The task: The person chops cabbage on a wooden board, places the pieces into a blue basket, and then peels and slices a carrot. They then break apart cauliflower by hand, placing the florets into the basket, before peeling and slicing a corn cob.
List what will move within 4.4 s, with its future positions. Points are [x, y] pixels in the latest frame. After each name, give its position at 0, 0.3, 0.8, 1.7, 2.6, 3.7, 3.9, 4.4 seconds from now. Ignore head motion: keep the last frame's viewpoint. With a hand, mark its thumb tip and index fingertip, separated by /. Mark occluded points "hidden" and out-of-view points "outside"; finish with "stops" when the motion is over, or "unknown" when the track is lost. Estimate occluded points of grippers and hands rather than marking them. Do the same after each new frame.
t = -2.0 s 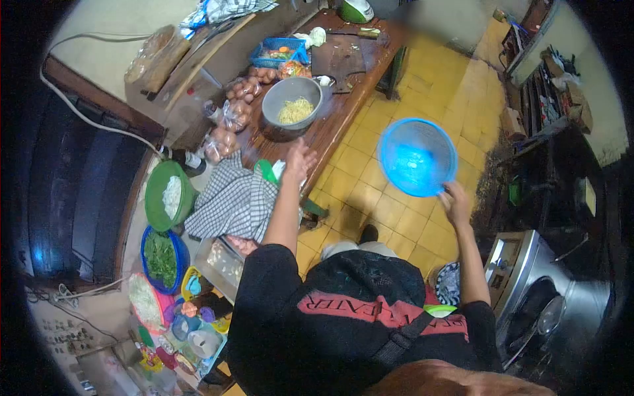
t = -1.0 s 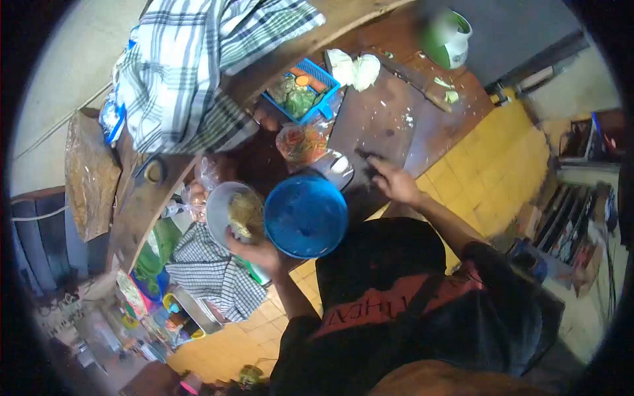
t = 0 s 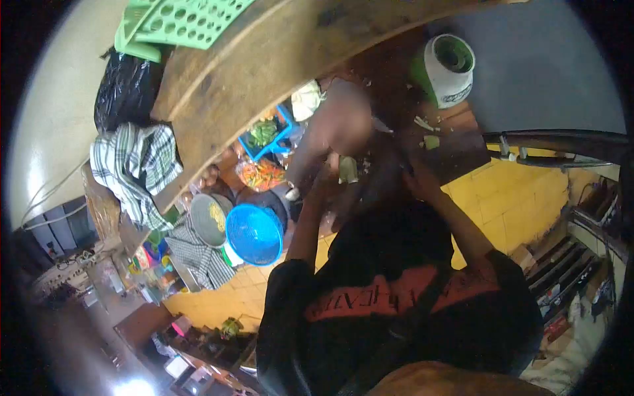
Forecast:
large kitchen knife: [389, 138] [354, 162] [358, 173] [356, 175] [359, 172] [382, 133] hidden hidden
cabbage wedge: [348, 169] [345, 175] [344, 173] [343, 177] [345, 177] [344, 191] stops
bunch of chopped cabbage: hidden hidden hidden [351, 159] [351, 159] [363, 150] stops
left hand: [347, 173]/[341, 143] [342, 175]/[329, 161] [341, 165]/[331, 164] [346, 178]/[338, 167] [347, 178]/[336, 169] [364, 144]/[361, 132] [358, 138]/[358, 132] [349, 135]/[346, 131]
right hand: [404, 168]/[408, 153] [372, 183]/[373, 172] [372, 186]/[372, 179] [364, 189]/[362, 170] [373, 186]/[368, 174] [376, 150]/[383, 137] [363, 141]/[368, 133] [372, 133]/[375, 123]

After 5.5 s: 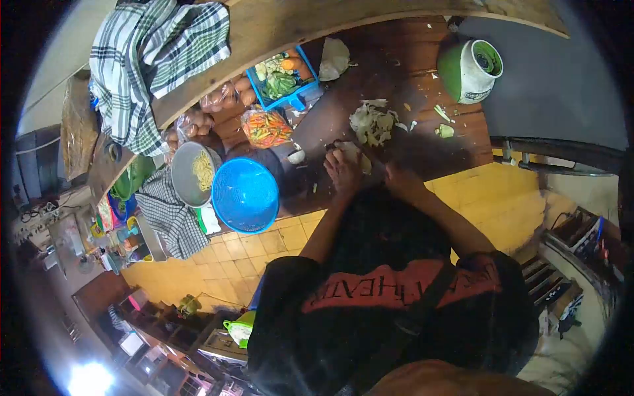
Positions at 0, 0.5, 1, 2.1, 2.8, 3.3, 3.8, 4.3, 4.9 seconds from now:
large kitchen knife: [371, 156] [370, 159] [380, 125] [412, 106] stops
bunch of chopped cabbage: [373, 123] [373, 123] [373, 122] [372, 126] [372, 119] [363, 119] [365, 107] [240, 192] [252, 193]
left hand: [357, 153]/[342, 145] [360, 153]/[342, 149] [368, 153]/[352, 136] [370, 116]/[369, 107] [360, 117]/[363, 106] [335, 152]/[331, 145] [295, 208]/[293, 206] [248, 231]/[240, 232] [302, 129]/[300, 118]
right hand: [386, 174]/[389, 166] [377, 173]/[377, 163] [397, 148]/[396, 134] [374, 115]/[369, 106] [384, 112]/[378, 101] [362, 135]/[357, 106] [353, 120]/[346, 105] [233, 211]/[220, 199] [390, 142]/[394, 130]

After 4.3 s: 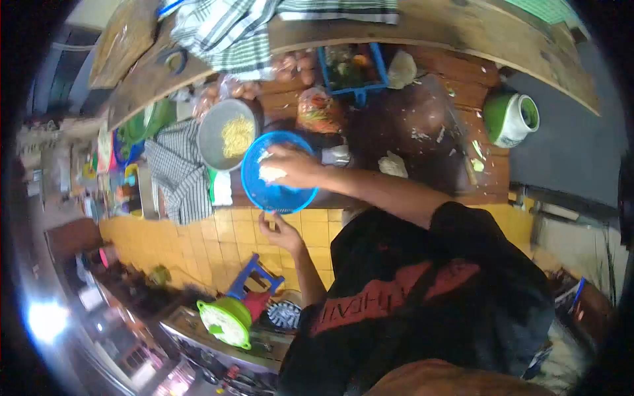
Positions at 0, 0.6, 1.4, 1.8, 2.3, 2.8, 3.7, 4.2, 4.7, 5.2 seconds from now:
large kitchen knife: [461, 147] [461, 147] [461, 147] [457, 124] [454, 136] [432, 160] [413, 168] [405, 172] [401, 176] [425, 151]
cabbage wedge: [393, 166] [393, 166] [420, 98] [421, 93] stops
short thick carrot: [361, 60] hidden hidden hidden [381, 119] [395, 153] [420, 166] [414, 161] [405, 157] [409, 156]
left hand: [277, 209]/[266, 208] [376, 121]/[376, 111] [364, 69]/[360, 63] [376, 55]/[373, 48] [391, 129]/[384, 107] [412, 159]/[406, 146] [417, 153]/[434, 166] [415, 143]/[434, 152] [407, 139]/[425, 146] [416, 136]/[434, 146]
right hand: [274, 181]/[263, 165] [437, 160]/[443, 151] [421, 104]/[430, 95] [462, 153]/[472, 142] [459, 157]/[470, 145] [438, 185]/[444, 173] [457, 196]/[452, 177] [452, 191]/[445, 175] [453, 195]/[448, 178] [465, 174]/[467, 168]

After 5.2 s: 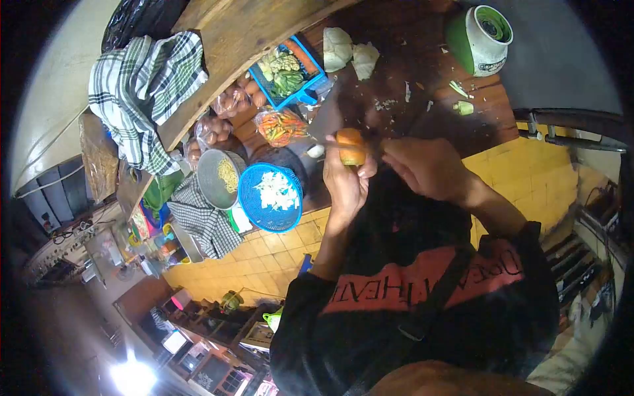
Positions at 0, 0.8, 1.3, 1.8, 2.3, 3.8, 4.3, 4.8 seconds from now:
large kitchen knife: [347, 145] [338, 142] [338, 134] [335, 146] [344, 138] [382, 122] [376, 122] [377, 128]
short thick carrot: [351, 148] [350, 151] [352, 148] [357, 136] [360, 135] [368, 130] stops
left hand: [326, 136]/[355, 134] [332, 140]/[354, 140] [329, 137]/[351, 135] [343, 141]/[358, 131] [341, 139]/[360, 128] [368, 130]/[362, 128] [362, 126]/[362, 127] [364, 131]/[364, 132]
right hand: [392, 157]/[393, 147] [391, 157]/[401, 152] [384, 150]/[394, 147] [384, 155]/[394, 152] [390, 145]/[399, 144] [397, 143]/[396, 136] [393, 144]/[392, 134] [390, 142]/[387, 134]

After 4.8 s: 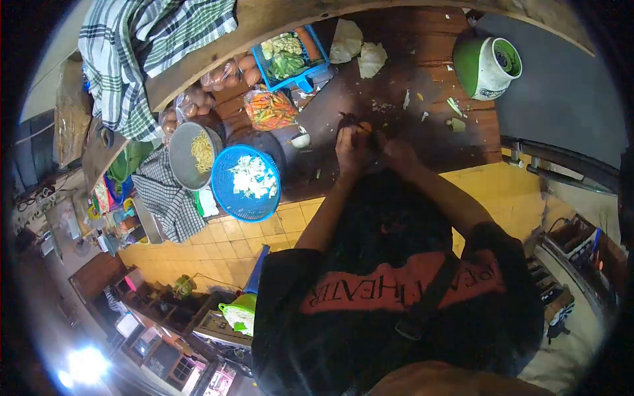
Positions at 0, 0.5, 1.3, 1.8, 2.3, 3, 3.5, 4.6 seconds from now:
large kitchen knife: [372, 129] [389, 124] [373, 98] [367, 101] [353, 113] [322, 178] [314, 168] [456, 119]
short thick carrot: [362, 129] [358, 132] [364, 147] [360, 149] [361, 166] [352, 152] [339, 144] [374, 102]
left hand: [361, 129]/[360, 130] [363, 130]/[358, 126] [345, 131]/[360, 130] [362, 156]/[358, 135] [356, 170]/[356, 150] [349, 166]/[344, 149] [341, 164]/[332, 153] [395, 118]/[394, 102]
right hand: [382, 145]/[380, 136] [403, 149]/[404, 143] [396, 153]/[392, 145] [378, 148]/[380, 128] [381, 159]/[386, 145] [391, 190]/[372, 166] [384, 183]/[366, 163] [447, 136]/[459, 131]

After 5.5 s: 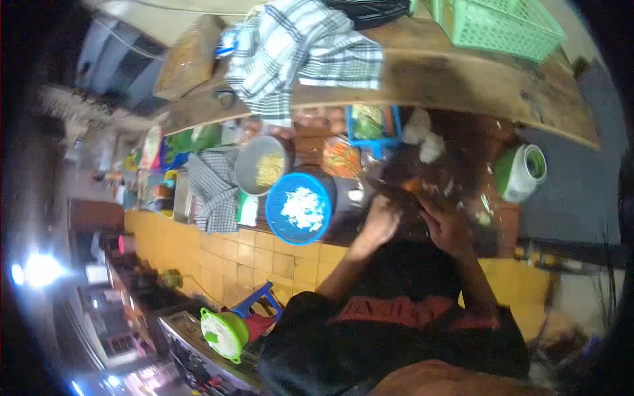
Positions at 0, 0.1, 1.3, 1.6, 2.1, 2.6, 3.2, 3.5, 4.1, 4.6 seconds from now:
large kitchen knife: [391, 190] [393, 191] [408, 167] [398, 175] [423, 142] [399, 160] [418, 154] [427, 155] [402, 178] [422, 166]
left hand: [402, 193]/[406, 187] [400, 194]/[405, 189] [400, 186]/[412, 188] [401, 189]/[408, 198] [400, 182]/[412, 181] [396, 178]/[409, 176] [405, 192]/[412, 180] [408, 195]/[418, 185] [409, 194]/[419, 186] [415, 197]/[424, 189]
right hand: [427, 207]/[424, 189] [427, 208]/[424, 190] [440, 184]/[445, 183] [424, 203]/[425, 192] [446, 178]/[452, 182] [429, 192]/[435, 196] [445, 188]/[450, 186] [449, 181]/[457, 184] [437, 206]/[442, 203] [443, 195]/[448, 193]

